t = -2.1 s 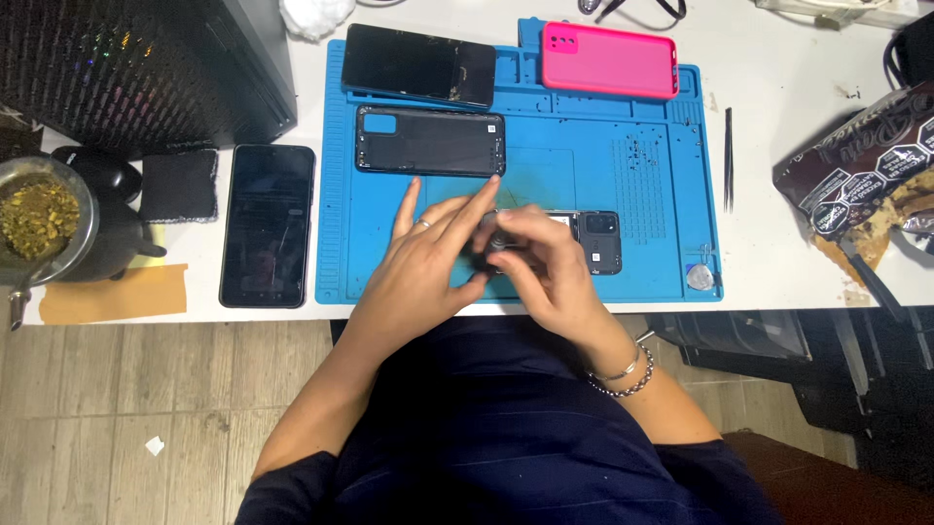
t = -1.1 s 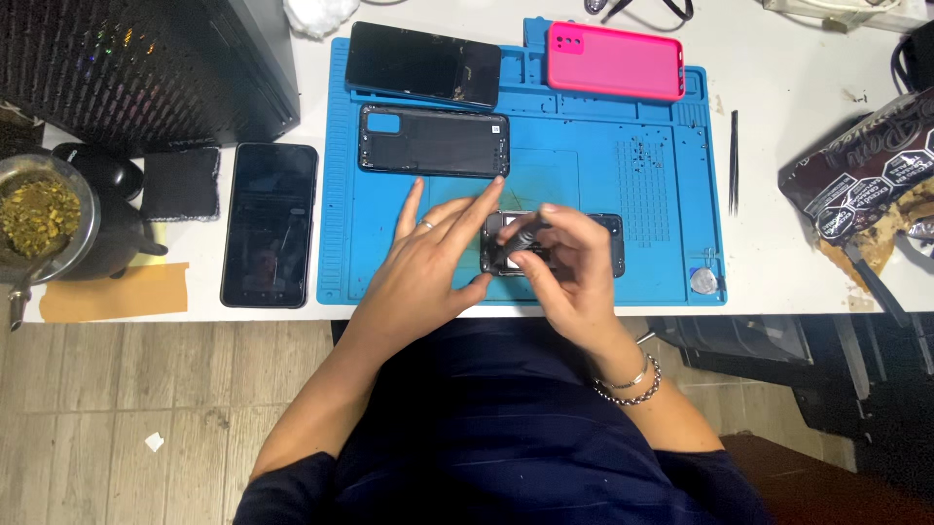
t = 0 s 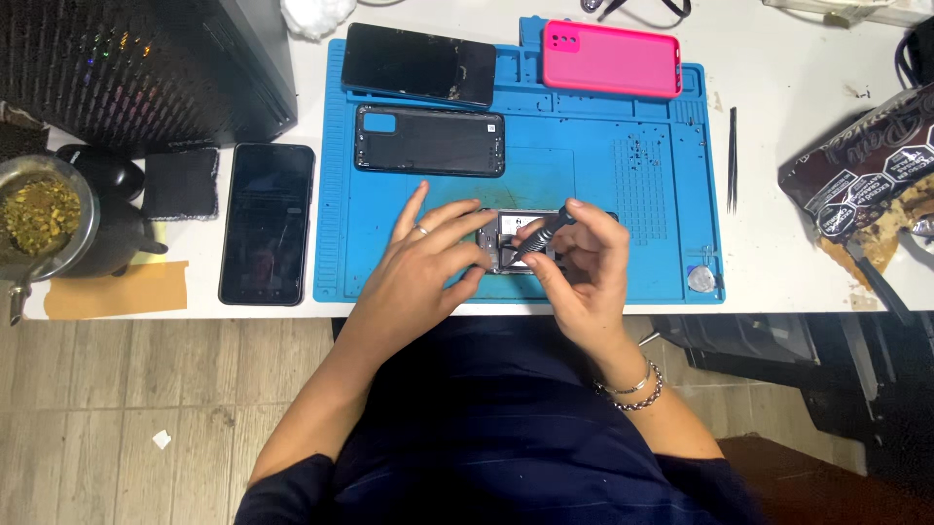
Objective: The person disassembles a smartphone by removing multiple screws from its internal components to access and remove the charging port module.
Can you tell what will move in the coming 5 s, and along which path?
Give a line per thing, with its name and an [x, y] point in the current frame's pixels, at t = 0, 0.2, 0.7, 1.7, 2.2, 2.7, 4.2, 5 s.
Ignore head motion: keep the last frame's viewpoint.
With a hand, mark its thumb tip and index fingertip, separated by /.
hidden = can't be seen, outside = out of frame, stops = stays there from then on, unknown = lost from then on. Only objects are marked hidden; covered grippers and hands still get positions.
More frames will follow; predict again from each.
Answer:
black precision screwdriver: [539, 238] [545, 239] [557, 244] [556, 243] [557, 243] [557, 244] [555, 243] [534, 232]
left hand: [481, 274]/[489, 270] [482, 273]/[485, 272] [487, 267]/[480, 268] [477, 265]/[486, 249] [484, 269]/[488, 262] [473, 259]/[477, 250] [409, 227]/[415, 221] [487, 279]/[498, 217]
right hand: [530, 256]/[573, 203] [535, 260]/[579, 207] [543, 264]/[590, 210] [542, 263]/[588, 210] [544, 265]/[590, 209] [545, 263]/[590, 208] [544, 262]/[593, 208] [522, 250]/[565, 197]

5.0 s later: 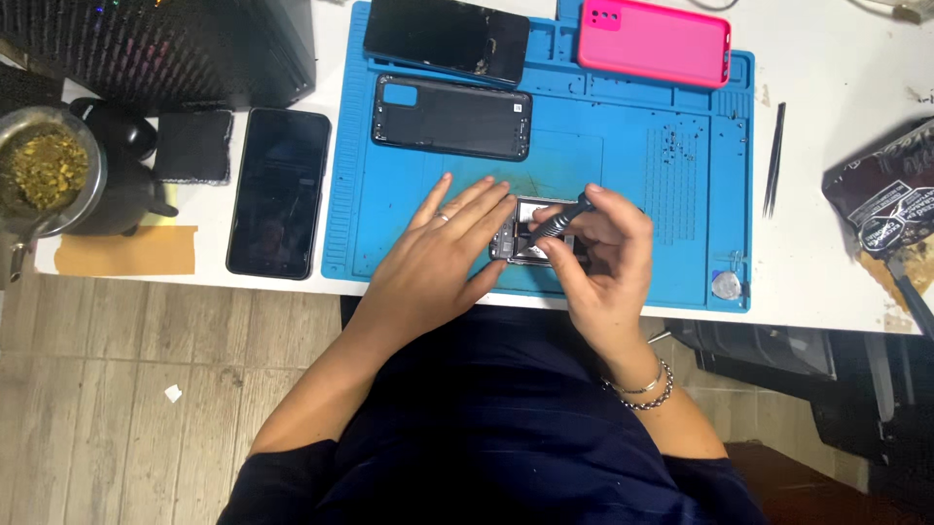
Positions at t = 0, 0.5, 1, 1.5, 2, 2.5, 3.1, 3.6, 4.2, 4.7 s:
black precision screwdriver: [555, 223] [542, 233] [529, 231] [531, 230] [535, 224] [535, 225] [532, 249] [538, 227] [536, 238] [528, 239]
right hand: [541, 241]/[592, 188] [540, 248]/[561, 208] [528, 246]/[554, 203] [522, 250]/[548, 205] [525, 248]/[549, 189] [518, 251]/[549, 193] [523, 268]/[538, 231] [521, 250]/[550, 204] [527, 254]/[549, 218] [534, 256]/[541, 214]

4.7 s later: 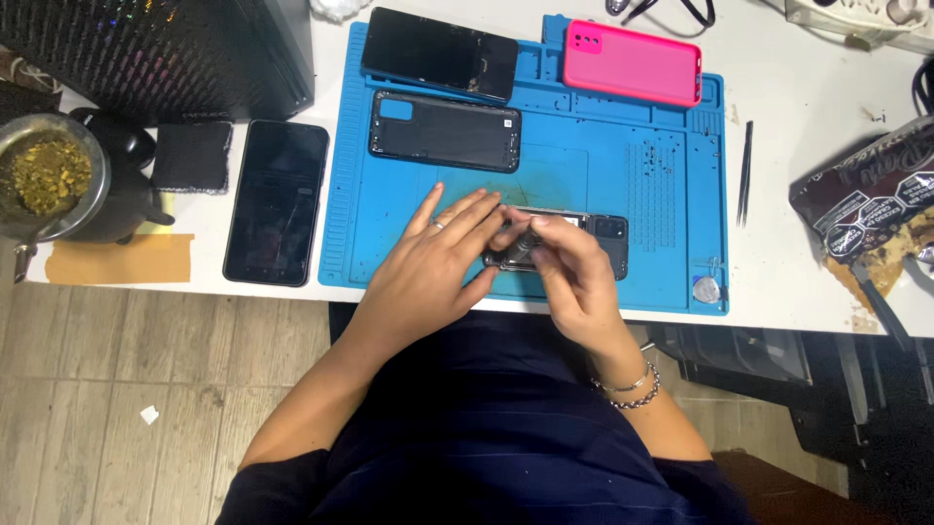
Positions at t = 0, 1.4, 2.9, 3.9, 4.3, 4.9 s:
black precision screwdriver: [522, 244] [526, 235] [575, 221] [603, 228] stops
left hand: [496, 273]/[506, 217] [494, 274]/[506, 217] [496, 272]/[503, 261] stops
right hand: [528, 260]/[535, 219] [523, 259]/[545, 202] [557, 240]/[632, 184] [581, 246]/[672, 193] stops

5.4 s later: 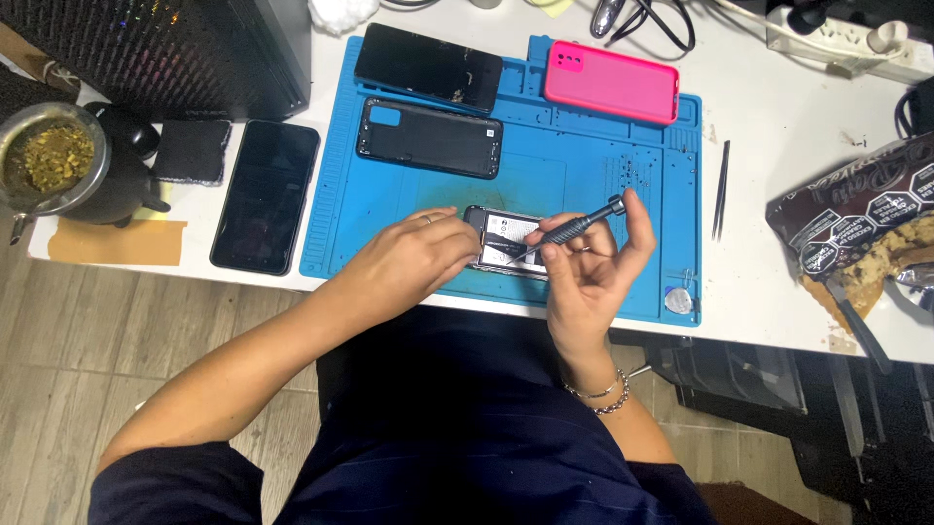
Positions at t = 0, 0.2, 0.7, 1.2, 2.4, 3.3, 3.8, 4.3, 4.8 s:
black precision screwdriver: [569, 229] [569, 230] [570, 230] [571, 228] [569, 229] [532, 217] [502, 198] [484, 207] [492, 202]
left hand: [469, 257]/[475, 254] [470, 258]/[474, 255] [455, 270]/[461, 270] [422, 245]/[435, 241] [398, 213]/[399, 213] [461, 269]/[480, 200] stops
right hand: [549, 244]/[636, 195] [549, 244]/[635, 195] [548, 244]/[632, 196] [548, 244]/[637, 196] [545, 243]/[630, 193] [509, 233]/[577, 187] [483, 220]/[530, 164] [481, 226]/[500, 176] [486, 220]/[512, 176]

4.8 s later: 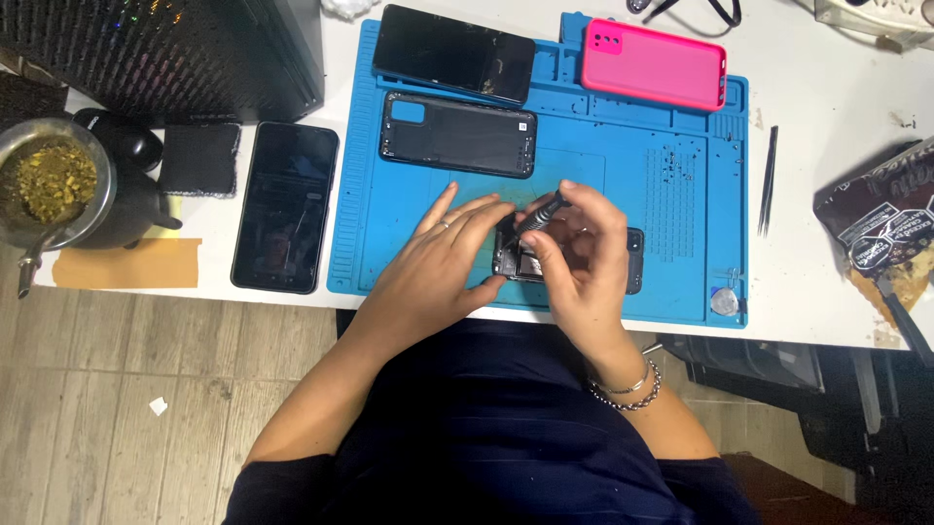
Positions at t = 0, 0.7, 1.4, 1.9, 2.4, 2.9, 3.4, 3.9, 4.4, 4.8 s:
black precision screwdriver: [539, 216] [546, 209] [569, 240] [566, 240] [564, 217] [544, 212] [548, 213] [537, 216] [530, 218] [523, 223]
right hand: [530, 234]/[562, 188] [546, 223]/[589, 173] [545, 249]/[601, 216] [548, 245]/[563, 227] [539, 229]/[590, 175] [527, 227]/[573, 169] [531, 230]/[575, 172] [533, 231]/[558, 173] [526, 237]/[543, 176] [517, 245]/[536, 181]

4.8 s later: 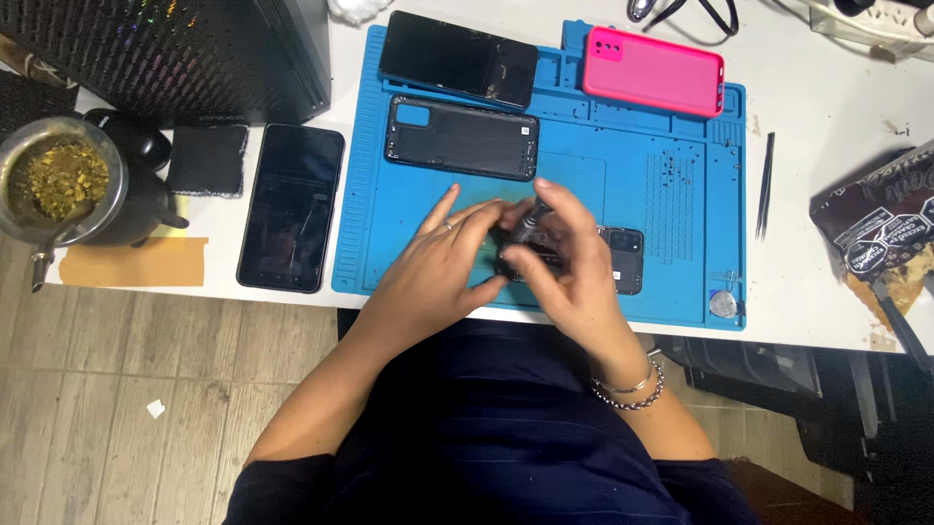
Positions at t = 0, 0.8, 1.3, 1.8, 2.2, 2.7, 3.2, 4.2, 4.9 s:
black precision screwdriver: [527, 223] [537, 223] [532, 228] [548, 249] [558, 264] [564, 248] [573, 239] [546, 220] [528, 233]
right hand: [520, 245]/[540, 182] [528, 241]/[561, 184] [526, 245]/[549, 189] [531, 264]/[572, 220] [537, 270]/[582, 236] [545, 260]/[591, 213] [555, 253]/[606, 204] [529, 245]/[575, 188] [523, 251]/[547, 200]

